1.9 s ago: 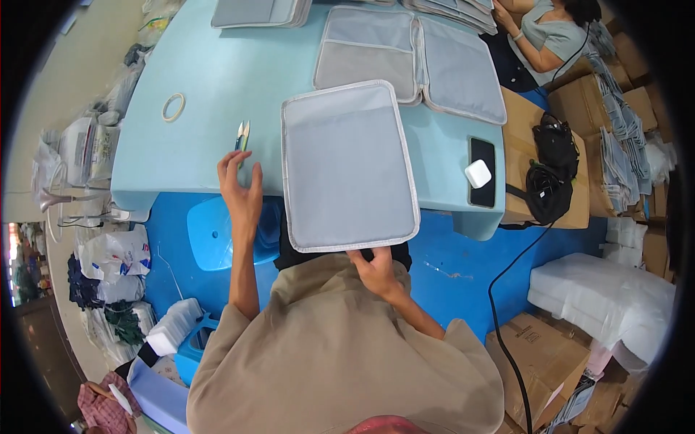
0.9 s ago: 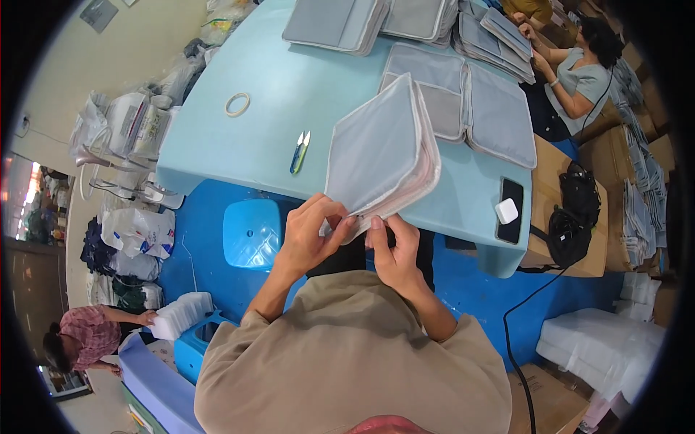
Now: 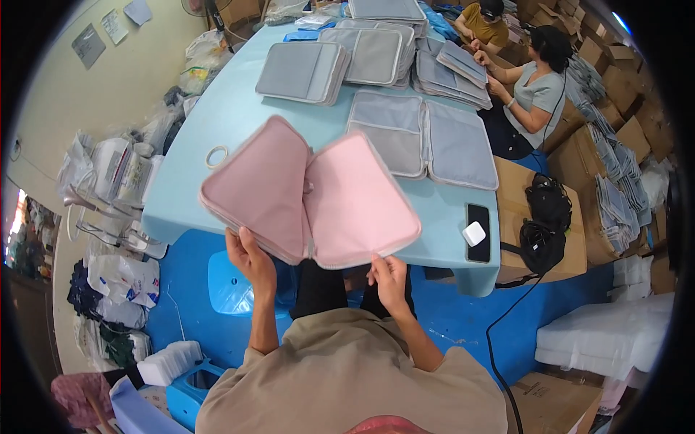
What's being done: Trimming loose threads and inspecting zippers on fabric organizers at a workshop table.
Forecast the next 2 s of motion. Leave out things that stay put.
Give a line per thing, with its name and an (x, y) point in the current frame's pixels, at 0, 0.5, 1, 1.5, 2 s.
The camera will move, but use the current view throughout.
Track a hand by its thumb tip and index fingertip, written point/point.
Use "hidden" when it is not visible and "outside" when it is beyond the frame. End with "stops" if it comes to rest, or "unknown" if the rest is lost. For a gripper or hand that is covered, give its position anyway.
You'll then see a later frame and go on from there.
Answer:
grey zip organizer with pink lining: (309, 197) (325, 204) (298, 147) (349, 61) (418, 135)
left hand: (244, 226)/(254, 236) (287, 231)/(285, 240) (218, 163)/(238, 171) (403, 62)/(401, 58) (456, 181)/(458, 174)
right hand: (373, 255)/(373, 274) (413, 237)/(398, 244) (370, 254)/(349, 278) (363, 283)/(358, 295) (379, 284)/(374, 293)

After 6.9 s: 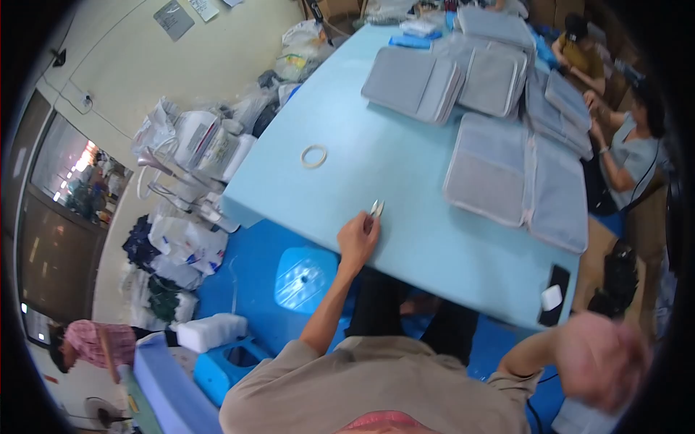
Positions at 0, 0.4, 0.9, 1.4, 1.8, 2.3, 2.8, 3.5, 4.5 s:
grey zip organizer: (408, 82) (408, 82) (403, 83) (397, 113) (452, 234) (443, 248) (445, 249) (453, 239) (452, 240)
green and blue thread snips: (374, 215) (366, 219) (372, 219) (370, 219) (361, 217) (353, 210) stops
left hand: (372, 219)/(364, 225) (371, 222)/(363, 227) (377, 224)/(371, 229) (377, 226)/(370, 230) (365, 224)/(358, 219) (356, 211)/(353, 206) (346, 209)/(344, 206) stops
right hand: (606, 350)/(616, 307) (443, 121)/(443, 128) (432, 111)/(435, 119) (427, 108)/(430, 125) (503, 275)/(501, 292) (480, 303)/(477, 314) (484, 302)/(478, 319) (505, 288)/(505, 307) (437, 319)/(436, 332)

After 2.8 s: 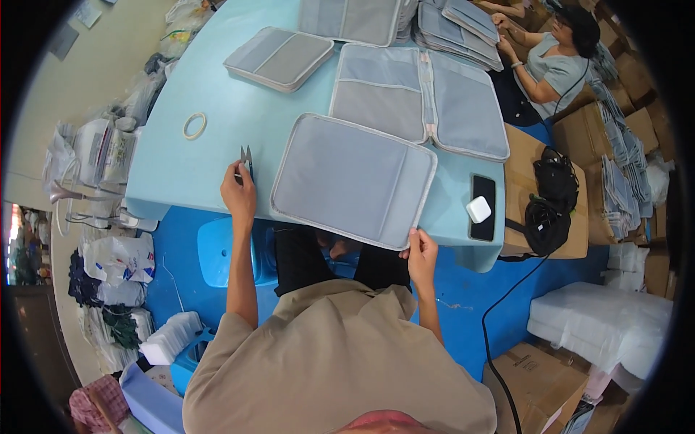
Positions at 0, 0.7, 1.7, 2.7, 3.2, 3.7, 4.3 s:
grey zip organizer: (354, 180) (360, 168) (359, 169) (363, 177) (393, 161) (373, 147) (365, 155)
right hand: (411, 228)/(410, 247) (431, 209)/(436, 230) (362, 255)/(367, 269) (375, 230)/(371, 253) (442, 180)/(436, 195) (420, 164)/(426, 158) (400, 133)/(403, 123)

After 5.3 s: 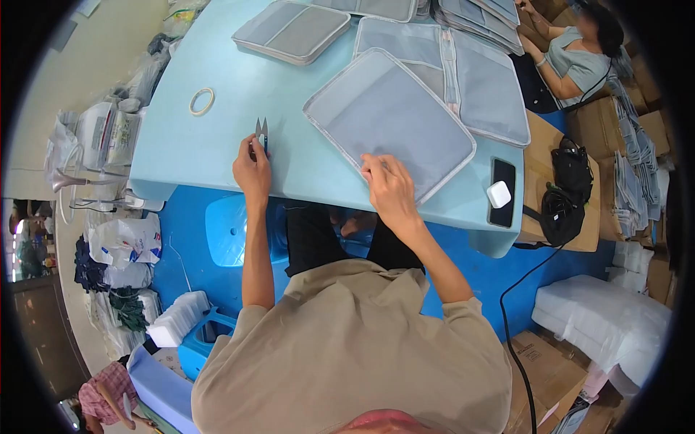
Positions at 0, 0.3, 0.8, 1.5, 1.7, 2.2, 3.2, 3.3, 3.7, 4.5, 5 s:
green and blue thread snips: (261, 138) (261, 138) (289, 159) (343, 175) (343, 175) (342, 174) (326, 176) (326, 178) (320, 183) (327, 183) (334, 186)
left hand: (256, 139)/(257, 137) (256, 139)/(257, 136) (300, 157)/(294, 153) (349, 180)/(341, 173) (350, 179)/(342, 172) (349, 178)/(341, 172) (333, 177)/(330, 172) (332, 179)/(328, 174) (326, 183)/(322, 178) (337, 184)/(328, 177) (344, 189)/(333, 182)
right hand: (369, 174)/(365, 157) (377, 172)/(363, 148) (373, 165)/(366, 148) (371, 165)/(371, 161) (371, 165)/(371, 162) (372, 166)/(370, 164) (375, 183)/(373, 172) (371, 174)/(367, 158) (371, 173)/(358, 161) (373, 176)/(364, 162) (372, 166)/(367, 158)

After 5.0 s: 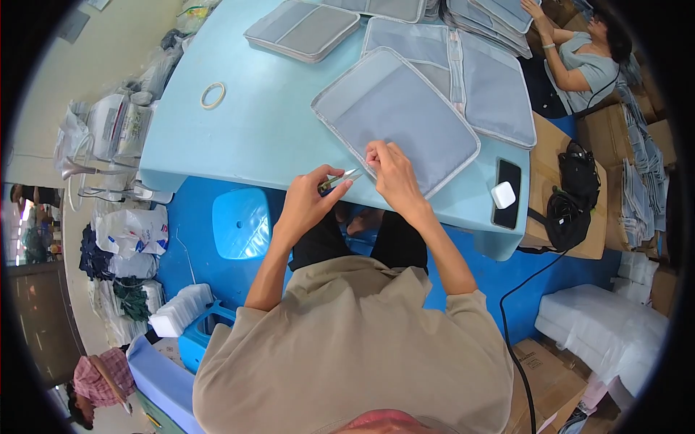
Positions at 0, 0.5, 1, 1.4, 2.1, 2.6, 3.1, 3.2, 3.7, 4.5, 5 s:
left hand: (348, 183)/(338, 175) (360, 179)/(349, 170) (358, 182)/(349, 174) (340, 183)/(336, 176) (339, 186)/(335, 178) (358, 180)/(350, 169) stops
right hand: (376, 161)/(372, 153) (374, 158)/(373, 149) (376, 158)/(375, 149) (372, 176)/(370, 168) (376, 160)/(376, 154) (376, 158)/(379, 154) (377, 158)/(381, 151) (378, 163)/(379, 152) (376, 167)/(374, 160) (377, 160)/(377, 157) (377, 160)/(376, 159)

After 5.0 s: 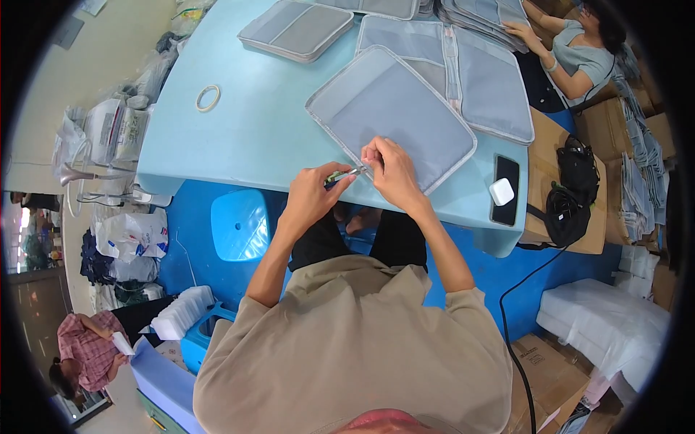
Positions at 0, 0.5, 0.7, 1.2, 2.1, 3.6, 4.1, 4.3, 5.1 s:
green and blue thread snips: (344, 175) (341, 175) (324, 176) (316, 177) (324, 174) (339, 167) stops
left hand: (353, 178)/(347, 169) (346, 177)/(342, 170) (331, 177)/(328, 170) (323, 176)/(320, 170) (332, 174)/(328, 169) (346, 169)/(339, 163) stops
right hand: (373, 159)/(372, 158) (374, 159)/(374, 156) (367, 174)/(368, 171) (363, 170)/(363, 152) (373, 157)/(371, 149) stops

